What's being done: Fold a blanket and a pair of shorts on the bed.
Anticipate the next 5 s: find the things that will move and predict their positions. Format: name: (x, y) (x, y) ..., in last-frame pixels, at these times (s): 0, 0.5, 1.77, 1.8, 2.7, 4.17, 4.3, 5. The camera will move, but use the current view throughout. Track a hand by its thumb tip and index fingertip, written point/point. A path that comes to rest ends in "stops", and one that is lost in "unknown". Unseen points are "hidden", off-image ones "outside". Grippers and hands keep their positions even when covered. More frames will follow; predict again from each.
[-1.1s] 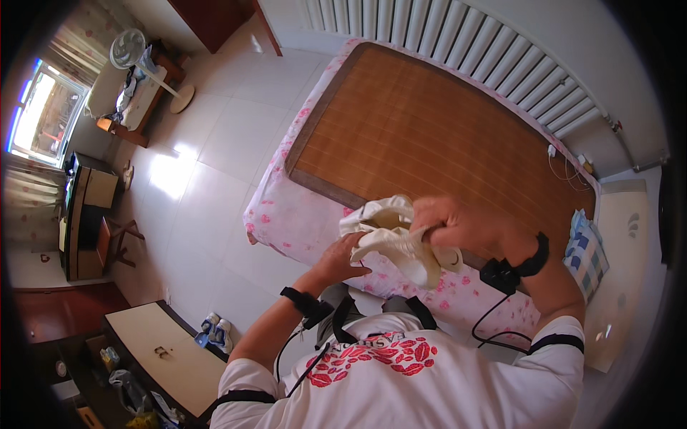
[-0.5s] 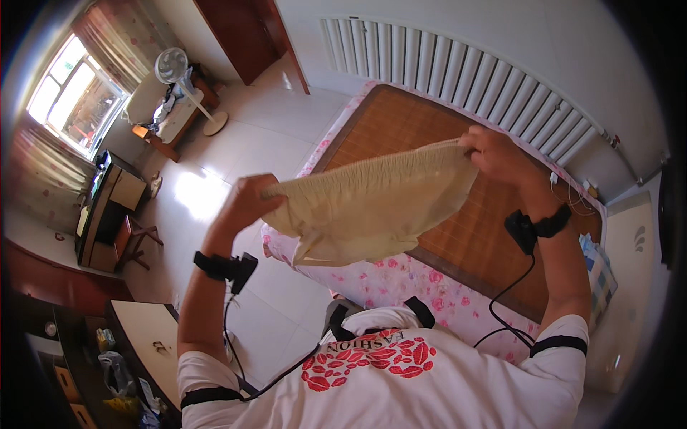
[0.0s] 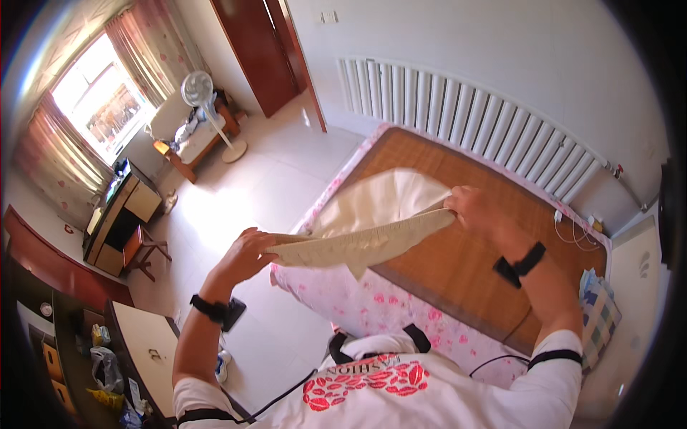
cream shorts: (370, 222) (356, 252) (334, 238) (332, 237) (351, 236) (336, 239) (355, 242) (386, 313)
left hand: (274, 255)/(274, 244) (258, 225)/(263, 205) (238, 182)/(249, 174) (234, 181)/(245, 173) (254, 214)/(245, 215) (295, 216)/(304, 187) (294, 219)/(302, 191) (361, 341)/(370, 312)
right hand: (452, 203)/(449, 201) (439, 174)/(442, 173) (430, 212)/(429, 205) (432, 214)/(429, 206) (450, 182)/(459, 171) (403, 210)/(394, 203) (400, 256)/(386, 248) (399, 318)/(384, 308)

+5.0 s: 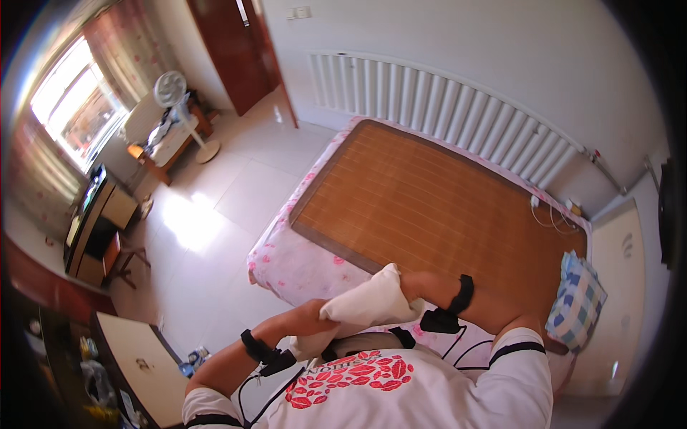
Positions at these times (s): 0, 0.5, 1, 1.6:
cream shorts: (365, 306) (370, 286) (477, 288) (597, 292)
left hand: (342, 336)/(349, 306) (353, 285)/(360, 279) (389, 261)/(389, 256) (334, 273)/(333, 274)
right hand: (379, 310)/(363, 301) (400, 293)/(401, 240) (496, 297)/(493, 297) (584, 322)/(583, 324)

